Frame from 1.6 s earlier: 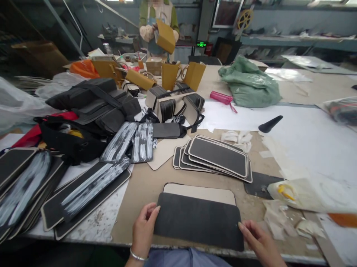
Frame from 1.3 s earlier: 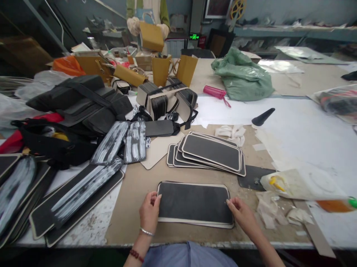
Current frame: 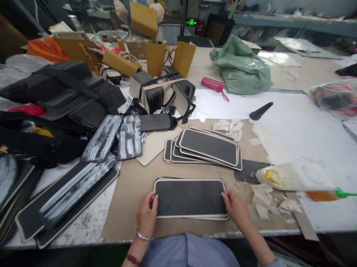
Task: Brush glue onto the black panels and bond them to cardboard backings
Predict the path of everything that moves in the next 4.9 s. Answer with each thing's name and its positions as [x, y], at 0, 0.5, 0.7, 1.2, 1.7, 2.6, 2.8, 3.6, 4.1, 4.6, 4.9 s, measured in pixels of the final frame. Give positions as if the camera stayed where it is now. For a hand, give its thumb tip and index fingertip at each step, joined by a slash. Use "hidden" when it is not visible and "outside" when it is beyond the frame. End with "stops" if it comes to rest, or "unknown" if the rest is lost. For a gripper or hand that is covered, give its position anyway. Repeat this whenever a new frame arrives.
left hand: [157, 196]/[156, 194] [155, 196]/[155, 194] [155, 195]/[154, 194] [155, 196]/[154, 194] [155, 195]/[153, 193] [184, 196]/[184, 181] [184, 196]/[184, 181] [184, 196]/[184, 181] [184, 196]/[185, 180] [155, 205]/[152, 193] [157, 206]/[156, 201]
right hand: [224, 194]/[226, 199] [223, 194]/[226, 199] [222, 195]/[226, 199] [222, 195]/[226, 200] [222, 194]/[226, 200] [224, 194]/[224, 199] [224, 194]/[224, 199] [186, 196]/[188, 179] [205, 189]/[211, 173] [218, 187]/[219, 180] [220, 189]/[220, 184]

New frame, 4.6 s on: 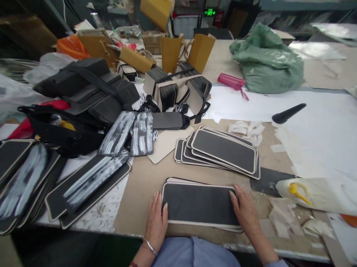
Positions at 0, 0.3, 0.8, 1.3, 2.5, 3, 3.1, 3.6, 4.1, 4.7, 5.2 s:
black panel: [200, 204] [202, 204] [226, 178] [223, 155] stops
black panel: [142, 133] [142, 133] [142, 133] [142, 133] [146, 149] [160, 152] [163, 153] [202, 194] [200, 204] stops
beige cardboard backing: [200, 205] [202, 206] [227, 179] [224, 155] stops
left hand: [163, 205]/[161, 192] [165, 207]/[164, 201] [185, 165]/[187, 166] [154, 159]/[153, 161] [136, 162]/[138, 169] unknown
right hand: [231, 195]/[231, 187] [233, 198]/[233, 193] [261, 171]/[262, 172] [223, 154]/[223, 152] [145, 176]/[144, 168] unknown

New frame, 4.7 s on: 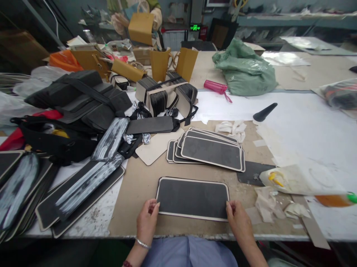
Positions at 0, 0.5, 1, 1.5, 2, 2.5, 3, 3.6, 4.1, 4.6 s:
black panel: [192, 199] [192, 199] [189, 197] [191, 199] [191, 198] [192, 197] [192, 197] [192, 194] [194, 186] [195, 185]
left hand: [160, 202]/[156, 202] [158, 202]/[157, 203] [158, 203]/[156, 203] [160, 202]/[156, 203] [158, 203]/[154, 203] [158, 203]/[155, 203] [153, 203]/[151, 200] [179, 194]/[180, 180] [179, 195]/[180, 180] [175, 192]/[174, 177]
right hand: [227, 203]/[229, 208] [226, 203]/[228, 208] [227, 203]/[228, 208] [227, 203]/[228, 207] [227, 204]/[228, 208] [227, 204]/[228, 208] [227, 204]/[228, 208] [225, 199]/[228, 202] [196, 194]/[197, 177] [216, 189]/[222, 176]

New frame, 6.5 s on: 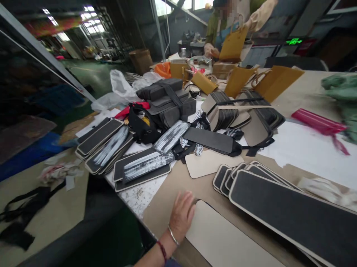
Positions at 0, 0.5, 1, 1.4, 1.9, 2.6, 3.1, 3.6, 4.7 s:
black panel with glue-smudged corner: [171, 136] [171, 136] [171, 135] [183, 150] [231, 226] [235, 257] [234, 254] [235, 256] [231, 251]
left hand: [191, 205]/[194, 196] [153, 149]/[154, 150] [160, 140]/[159, 143] [169, 153]/[175, 158] [181, 179]/[182, 177] [197, 219]/[192, 224] [196, 220]/[192, 224] stops

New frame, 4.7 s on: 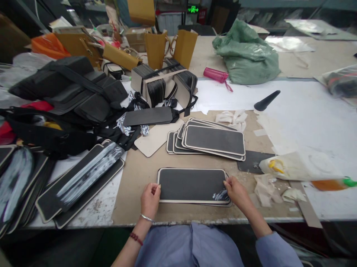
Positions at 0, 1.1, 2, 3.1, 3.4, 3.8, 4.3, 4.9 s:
left hand: [160, 186]/[159, 189] [157, 187]/[158, 185] [159, 186]/[155, 177] [191, 182]/[191, 169] [191, 182]/[192, 169] [193, 183]/[193, 169] stops
right hand: [226, 182]/[227, 185] [225, 183]/[227, 186] [225, 183]/[226, 186] [194, 183]/[198, 169] [195, 184]/[201, 169] [236, 188]/[242, 176] [226, 191]/[228, 185] [212, 184]/[220, 169]

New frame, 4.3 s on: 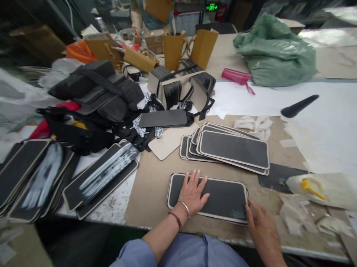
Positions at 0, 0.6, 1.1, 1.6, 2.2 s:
left hand: [208, 195]/[206, 178] [207, 194]/[207, 178] [208, 194]/[206, 177] [162, 195]/[168, 188] [172, 190]/[171, 197]
right hand: [245, 208]/[246, 200] [228, 198]/[238, 182] [246, 205]/[244, 200] [241, 203]/[245, 203] [241, 206]/[241, 213]

